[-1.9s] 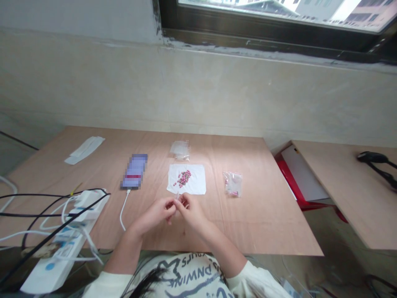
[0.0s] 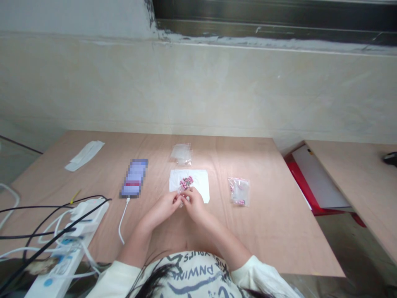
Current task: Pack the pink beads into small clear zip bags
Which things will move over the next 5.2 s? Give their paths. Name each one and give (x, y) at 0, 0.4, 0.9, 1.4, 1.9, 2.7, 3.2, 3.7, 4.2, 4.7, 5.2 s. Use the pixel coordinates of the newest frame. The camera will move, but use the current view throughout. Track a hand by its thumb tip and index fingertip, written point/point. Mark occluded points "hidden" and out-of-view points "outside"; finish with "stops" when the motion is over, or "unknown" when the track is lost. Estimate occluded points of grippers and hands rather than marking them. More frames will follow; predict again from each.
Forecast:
small clear zip bag: (181, 199) (181, 201) (189, 205) (189, 211) (193, 212) (244, 187) (242, 190) stops
small clear zip bag: hidden hidden hidden hidden hidden hidden hidden (181, 154) (186, 167) (184, 203) (185, 211)
left hand: (182, 197)/(181, 205) (181, 198)/(179, 206) (181, 197)/(184, 197) (182, 206)/(183, 207) (191, 207)/(192, 211) (187, 198)/(189, 194) (178, 196)/(179, 193) (178, 159)/(183, 155) (176, 176)/(183, 172) (187, 206)/(190, 210) (187, 211)/(181, 218)
right hand: (181, 197)/(177, 197) (178, 208)/(178, 194) (198, 199)/(196, 191) (198, 204)/(200, 206) (193, 206)/(196, 207) (242, 193)/(241, 196) (246, 195)/(253, 194) (248, 196)/(253, 195) (217, 186)/(212, 187) (189, 214)/(185, 200) (187, 210)/(188, 212)

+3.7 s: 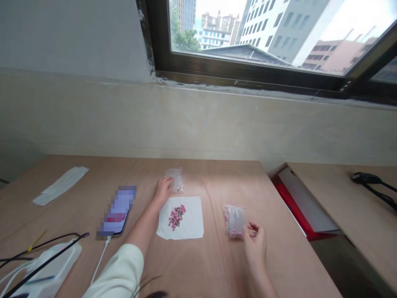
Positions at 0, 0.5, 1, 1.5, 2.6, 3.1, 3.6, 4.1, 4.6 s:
small clear zip bag: (174, 180) (179, 197) (177, 241) (178, 252) (177, 250) (174, 244) (166, 226) stops
left hand: (171, 186)/(177, 180) (169, 208)/(177, 203) (181, 246)/(184, 251) (181, 252)/(173, 262) (172, 250)/(184, 226) (176, 253)/(176, 225) (169, 235)/(169, 218) (172, 229)/(170, 217) (171, 229)/(169, 216)
right hand: (245, 225)/(250, 224) (213, 218)/(207, 218) (182, 256)/(178, 236) (180, 250)/(182, 253) (184, 250)/(187, 257) (184, 229)/(184, 238) (185, 211)/(186, 211) (180, 213)/(181, 215) (184, 215)/(185, 215)

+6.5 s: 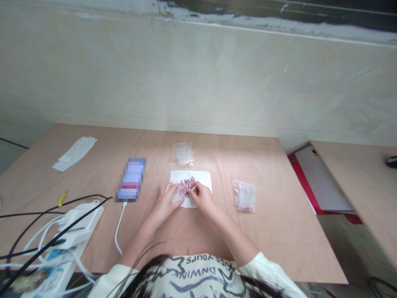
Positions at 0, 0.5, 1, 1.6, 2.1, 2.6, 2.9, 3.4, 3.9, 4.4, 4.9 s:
small clear zip bag: (179, 194) (179, 191) (180, 190) (180, 190) (179, 190) (179, 190) (179, 191) (178, 193) (187, 199) (188, 197) (189, 210)
left hand: (182, 199)/(181, 186) (182, 197)/(182, 184) (183, 195)/(182, 183) (183, 195)/(183, 182) (183, 195)/(182, 183) (183, 195)/(182, 183) (183, 195)/(182, 182) (184, 196)/(180, 182) (181, 195)/(180, 194) (185, 191)/(182, 192) (189, 199)/(187, 203)
right hand: (189, 190)/(188, 190) (194, 183)/(193, 182) (191, 181)/(192, 180) (188, 184)/(188, 184) (190, 184)/(190, 185) (194, 180)/(191, 178) (194, 180)/(192, 180) (182, 194)/(181, 194) (196, 195)/(198, 193) (196, 189)/(200, 191) (193, 197)/(196, 198)

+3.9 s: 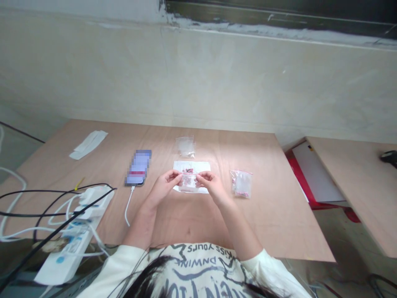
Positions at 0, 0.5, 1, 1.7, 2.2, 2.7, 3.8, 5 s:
small clear zip bag: (189, 181) (189, 180) (190, 189) (196, 189) (241, 181) stops
small clear zip bag: hidden hidden hidden hidden hidden (185, 145) (187, 177) (186, 198)
left hand: (183, 176)/(182, 177) (187, 172)/(184, 174) (190, 179)/(188, 183) (189, 177)/(191, 179) (182, 172)/(183, 172) (183, 151)/(188, 146) (187, 189)/(192, 185) (189, 195)/(183, 200)
right hand: (196, 176)/(198, 176) (196, 172)/(199, 175) (193, 177)/(196, 180) (202, 179)/(202, 186) (250, 179)/(251, 179) (252, 179)/(253, 180) (190, 181)/(187, 174) (186, 194)/(187, 199)

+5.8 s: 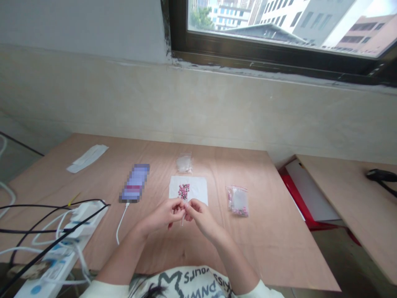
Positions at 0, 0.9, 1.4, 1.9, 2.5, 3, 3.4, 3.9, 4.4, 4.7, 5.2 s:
small clear zip bag: (184, 214) (181, 209) (178, 200) (176, 192) stops
left hand: (187, 211)/(185, 216) (176, 209)/(187, 194) (177, 203)/(185, 194) (178, 201)/(179, 185) (178, 200)/(178, 188) stops
right hand: (185, 204)/(188, 212) (185, 209)/(187, 214) (186, 202)/(189, 205) (190, 189)/(190, 189) (186, 187)/(185, 186) (190, 185)/(189, 186) (187, 186)/(187, 187) (189, 186)/(187, 188) (189, 186)/(188, 187) (186, 186)/(184, 186) (187, 185)/(184, 186)

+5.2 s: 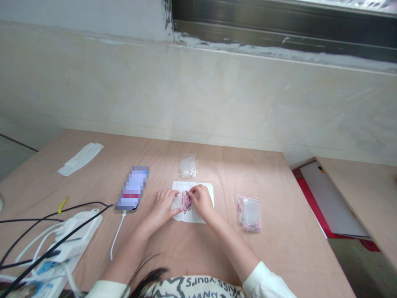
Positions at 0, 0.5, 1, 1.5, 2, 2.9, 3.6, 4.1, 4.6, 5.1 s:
small clear zip bag: (178, 202) (177, 201) (177, 201) (177, 201) (177, 200) (179, 201) (190, 222) (192, 222) (194, 225) (195, 225)
left hand: (179, 209)/(179, 195) (179, 209)/(179, 195) (179, 208)/(179, 195) (179, 208)/(179, 195) (178, 208)/(178, 194) (186, 206)/(182, 191) (184, 209)/(184, 210) (187, 210)/(187, 212) (190, 213)/(188, 219) (196, 219)/(188, 228)
right hand: (190, 194)/(187, 194) (191, 195)/(189, 194) (191, 195)/(190, 194) (186, 197)/(184, 196) (189, 195)/(188, 193) (186, 205)/(185, 203) (201, 211)/(202, 212) (203, 210)/(204, 212) (201, 215)/(204, 217) (196, 215)/(200, 217)

